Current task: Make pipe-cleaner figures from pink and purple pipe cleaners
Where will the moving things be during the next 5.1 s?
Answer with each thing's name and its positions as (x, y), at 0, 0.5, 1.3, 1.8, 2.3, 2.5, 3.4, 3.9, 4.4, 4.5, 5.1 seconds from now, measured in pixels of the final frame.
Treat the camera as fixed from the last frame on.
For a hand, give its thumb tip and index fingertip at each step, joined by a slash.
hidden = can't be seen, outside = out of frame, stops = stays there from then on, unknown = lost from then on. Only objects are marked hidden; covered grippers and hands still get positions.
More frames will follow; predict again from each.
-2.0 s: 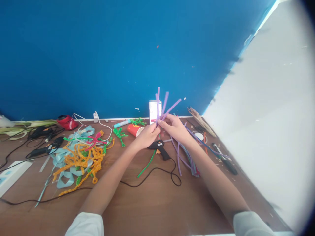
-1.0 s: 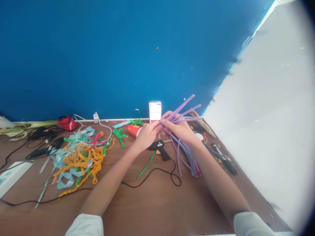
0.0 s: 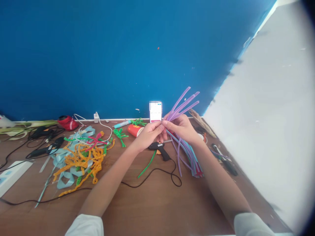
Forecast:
bunch of purple pipe cleaners: (176, 112) (179, 112) (181, 116) (180, 115) (178, 116) (176, 117) (171, 120) (168, 121) (167, 121) (167, 121) (165, 121)
right hand: (164, 123)/(162, 125) (165, 122)/(163, 121) (168, 123)/(167, 121) (169, 122)/(169, 121) (173, 116)/(172, 120) (170, 117)/(171, 120) (166, 120)/(167, 122) (162, 123)/(164, 123) (164, 121)/(166, 122) stops

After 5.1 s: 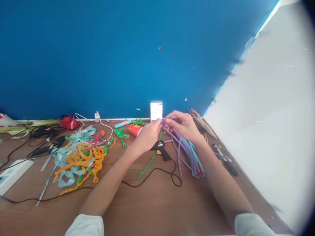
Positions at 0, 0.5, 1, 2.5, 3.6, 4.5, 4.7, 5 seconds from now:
bunch of purple pipe cleaners: (165, 121) (166, 123) (165, 124) (162, 122) (163, 120) (162, 124) (158, 127) (155, 121)
left hand: (162, 125)/(162, 130) (163, 126)/(165, 130) (162, 126)/(163, 132) (162, 125)/(162, 129) (160, 122)/(159, 129) (160, 127)/(161, 130) (161, 128)/(160, 132) (157, 120)/(156, 119)
right hand: (166, 121)/(165, 122) (165, 126)/(165, 126) (165, 126)/(164, 127) (168, 121)/(165, 123) (166, 118)/(164, 113) (168, 120)/(165, 118) (164, 128)/(162, 130) (165, 124)/(166, 129)

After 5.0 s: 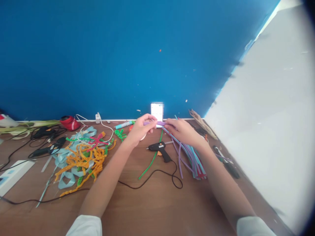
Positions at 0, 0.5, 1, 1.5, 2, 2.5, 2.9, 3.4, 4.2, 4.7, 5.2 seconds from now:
bunch of purple pipe cleaners: (156, 123) (156, 113) (160, 114) (165, 116) (168, 119) (160, 117) (153, 113) (159, 115) (162, 117) (164, 118) (160, 116)
single purple pipe cleaner: (180, 156) (180, 156) (180, 156) (180, 156) (180, 156) (180, 156) (180, 156) (180, 156) (182, 152) (179, 108) (188, 114)
light blue pipe cleaner: hidden hidden hidden hidden hidden hidden hidden hidden hidden (178, 101) (174, 125)
left hand: (158, 122)/(157, 120) (160, 120)/(165, 123) (158, 120)/(159, 128) (162, 124)/(161, 132) (164, 125)/(164, 134) (156, 119)/(154, 131) (150, 117)/(150, 125) (157, 121)/(155, 126) (160, 123)/(157, 128) (159, 123)/(158, 128) (157, 121)/(156, 127)
right hand: (166, 126)/(167, 131) (157, 128)/(159, 137) (163, 121)/(162, 124) (164, 120)/(167, 124) (171, 124)/(167, 125) (177, 113)/(176, 116) (178, 124)/(177, 125) (172, 129)/(174, 131) (183, 133)/(181, 128) (182, 112)/(179, 108) (190, 115)/(184, 111)

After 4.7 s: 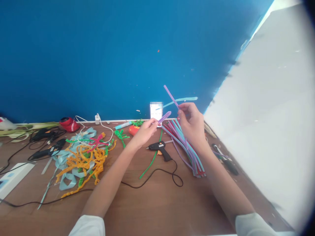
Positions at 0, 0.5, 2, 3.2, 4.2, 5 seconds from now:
bunch of purple pipe cleaners: (164, 117) (160, 115) (160, 114) (156, 110) (165, 120) (159, 127)
single purple pipe cleaner: (178, 107) (187, 113) (159, 121) (163, 123) (167, 125) (160, 128)
light blue pipe cleaner: (177, 100) (176, 123) stops
left hand: (159, 122)/(158, 127) (157, 120)/(156, 126) (158, 115)/(154, 128) (151, 115)/(155, 128) (160, 123)/(156, 137) (158, 127)/(159, 133)
right hand: (181, 111)/(178, 108) (189, 114)/(183, 110) (161, 124)/(163, 132) (170, 126)/(167, 134) (170, 127)/(171, 133) (163, 133)/(161, 133)

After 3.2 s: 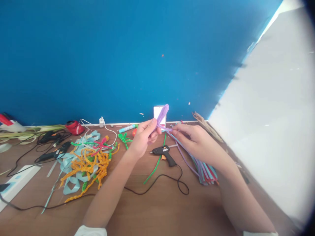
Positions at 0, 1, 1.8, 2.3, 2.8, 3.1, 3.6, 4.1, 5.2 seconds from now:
bunch of purple pipe cleaners: (162, 115) (171, 125) (164, 132) (166, 117) (167, 119) (168, 121) (167, 138) (169, 119) (170, 122)
single purple pipe cleaner: (172, 132) (173, 133) (164, 135) (165, 137) (174, 133) (182, 139) (169, 137) (168, 130) (167, 129)
left hand: (156, 120)/(160, 133) (166, 128)/(162, 142) (163, 131)/(164, 138) (161, 125)/(162, 130) (162, 125)/(159, 134) (165, 128)/(162, 138) (165, 143)/(160, 150) (165, 126)/(164, 135) (165, 128)/(164, 136)
right hand: (176, 131)/(173, 140) (176, 132)/(177, 138) (168, 139)/(167, 139) (169, 134)/(165, 129) (164, 128)/(164, 133) (167, 131)/(169, 136) (168, 138)/(171, 143) (168, 132)/(173, 139) (170, 133)/(170, 139)

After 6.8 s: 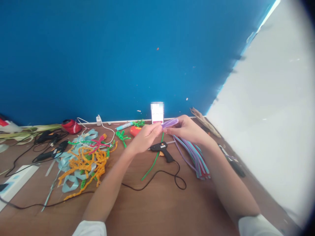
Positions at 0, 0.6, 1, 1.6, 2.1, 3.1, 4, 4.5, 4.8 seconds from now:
bunch of purple pipe cleaners: (169, 124) (169, 134) (165, 126) (164, 118) (164, 118) (166, 123) (162, 119) (164, 119) (165, 121)
single purple pipe cleaner: (164, 130) (165, 131) (165, 126) (178, 127) (174, 127) (162, 130) (162, 127) stops
left hand: (163, 126)/(159, 136) (163, 136)/(159, 143) (163, 129)/(163, 130) (160, 121)/(160, 129) (161, 120)/(159, 128) (159, 128)/(159, 134) (160, 123)/(159, 129) (158, 124)/(158, 131) (159, 124)/(159, 132)
right hand: (163, 132)/(167, 135) (166, 129)/(168, 133) (168, 125)/(168, 130) (164, 128)/(164, 133) (164, 126)/(167, 134) (163, 133)/(163, 139) (163, 129)/(168, 136) (159, 130)/(162, 136) (163, 129)/(166, 134)

